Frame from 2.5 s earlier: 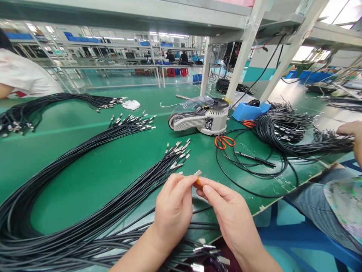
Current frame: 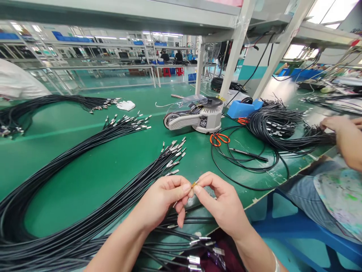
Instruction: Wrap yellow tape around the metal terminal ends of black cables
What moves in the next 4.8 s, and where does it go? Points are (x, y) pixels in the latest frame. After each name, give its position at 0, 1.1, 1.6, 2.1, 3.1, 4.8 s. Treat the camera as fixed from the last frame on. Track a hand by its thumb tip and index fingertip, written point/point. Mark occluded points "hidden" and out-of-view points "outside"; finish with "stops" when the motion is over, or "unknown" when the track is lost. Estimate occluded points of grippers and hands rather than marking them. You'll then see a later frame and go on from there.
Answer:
black cable with metal terminal: (192, 186) (211, 203) (205, 209) (212, 207) (216, 207) hidden
piece of yellow tape: (194, 184) hidden (213, 204) (216, 206) hidden hidden
left hand: (195, 187)/(190, 199) (212, 205)/(212, 216) (195, 215)/(199, 216) (213, 211)/(212, 222) (214, 209)/(214, 222) unknown
right hand: (197, 189)/(198, 196) (214, 204)/(215, 209) (218, 203)/(218, 208) (221, 206)/(223, 211) (220, 207)/(222, 212) (224, 98)/(223, 100)

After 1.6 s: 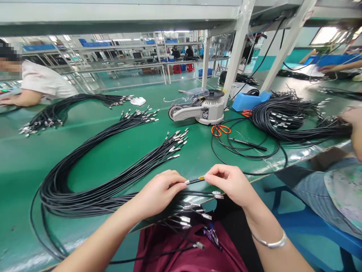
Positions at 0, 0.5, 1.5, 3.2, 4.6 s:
black cable with metal terminal: (194, 181) (199, 180) (204, 181) hidden hidden
piece of yellow tape: hidden hidden hidden (222, 91) (171, 159)
left hand: (185, 184)/(189, 187) (200, 182)/(199, 191) (202, 183)/(202, 192) unknown
right hand: (205, 177)/(206, 182) (207, 179)/(209, 184) (207, 180)/(209, 186) (222, 89)/(222, 92) (172, 169)/(170, 161)

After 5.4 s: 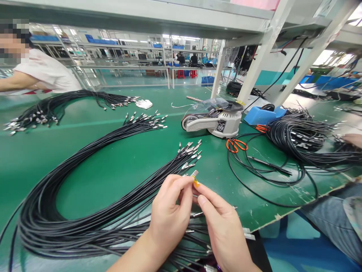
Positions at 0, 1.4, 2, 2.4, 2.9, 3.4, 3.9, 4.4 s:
black cable with metal terminal: (193, 176) (191, 175) (188, 173) (190, 175) (192, 180) (192, 180) (193, 181) (194, 196)
piece of yellow tape: (196, 183) (191, 176) (187, 174) (191, 177) (192, 180) (193, 180) (193, 181) (195, 195)
left hand: (189, 187)/(196, 183) (187, 184)/(190, 180) (183, 180)/(186, 182) (186, 185)/(190, 182) (188, 182)/(190, 194) (191, 181)/(187, 194) (192, 182)/(189, 195) (193, 196)/(189, 211)
right hand: (200, 198)/(194, 185) (192, 180)/(193, 187) (199, 182)/(198, 188) (193, 181)/(195, 189) (195, 184)/(195, 191) (197, 185)/(197, 194) (197, 186)/(197, 194) (198, 194)/(199, 190)

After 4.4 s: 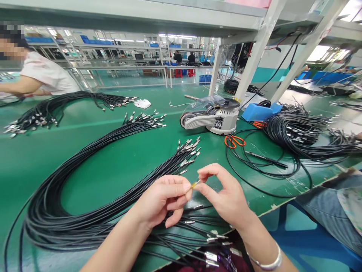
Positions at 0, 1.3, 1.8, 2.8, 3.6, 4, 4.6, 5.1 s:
black cable with metal terminal: (192, 187) (205, 197) (212, 201) hidden hidden hidden hidden hidden
black cable with metal terminal: hidden hidden hidden hidden (191, 180) (188, 180) (187, 177) (187, 174)
piece of yellow tape: (193, 186) (210, 195) (215, 198) hidden hidden hidden hidden hidden
piece of yellow tape: hidden hidden hidden hidden hidden hidden (234, 96) (209, 162)
left hand: (192, 187)/(188, 201) (205, 204)/(204, 211) (218, 206)/(213, 217) (187, 177)/(186, 178) (188, 183)/(191, 183) (187, 181)/(190, 184) unknown
right hand: (197, 185)/(198, 182) (215, 192)/(215, 195) (219, 195)/(218, 200) (241, 266)/outside (193, 179)/(194, 180) (198, 170)/(199, 173) (238, 92)/(237, 95) (211, 160)/(210, 165)

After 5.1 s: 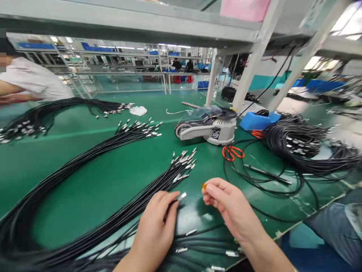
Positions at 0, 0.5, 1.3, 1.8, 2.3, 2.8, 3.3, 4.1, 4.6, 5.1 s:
black cable with metal terminal: (180, 198) (177, 198) (173, 197) (173, 196) (175, 195) (174, 197) (172, 202) (169, 241) (186, 223) (180, 232)
piece of yellow tape: (205, 186) (181, 201) (176, 203) (176, 203) (176, 198) (176, 200) (173, 202) (171, 239) (181, 232) (189, 227)
left hand: (175, 204)/(180, 198) (171, 207)/(175, 206) (167, 209)/(176, 205) (168, 209)/(175, 197) (170, 206)/(172, 200) (169, 206)/(173, 203) (170, 204)/(169, 215) (169, 242)/(164, 257) (187, 226)/(189, 230) (175, 223)/(180, 213)
right hand: (207, 183)/(205, 188) (188, 215)/(183, 204) (182, 223)/(178, 206) (181, 220)/(177, 204) (189, 205)/(182, 202) (178, 206)/(179, 211) (176, 207)/(176, 213) (178, 235)/(170, 239) (192, 219)/(191, 225) (197, 226)/(197, 229)

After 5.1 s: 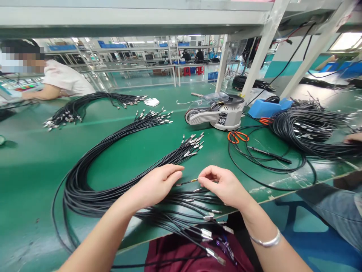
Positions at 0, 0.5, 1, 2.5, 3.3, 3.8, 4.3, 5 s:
black cable with metal terminal: (188, 182) (195, 191) (198, 191) (215, 186) hidden hidden hidden hidden
black cable with metal terminal: hidden hidden hidden (182, 150) (191, 157) hidden hidden (189, 157)
piece of yellow tape: (195, 180) (198, 191) (199, 191) hidden hidden hidden hidden hidden
piece of yellow tape: hidden hidden hidden hidden hidden (240, 92) (243, 97) (193, 163)
left hand: (184, 174)/(188, 172) (194, 192)/(194, 196) (198, 193)/(196, 198) (179, 151)/(182, 153) (188, 156)/(187, 160) unknown
right hand: (200, 179)/(200, 182) (201, 190)/(202, 186) (201, 192)/(203, 191) (221, 193)/(223, 203) (242, 142)/(240, 147) (244, 87)/(243, 89) (242, 98)/(242, 103) (198, 174)/(194, 165)

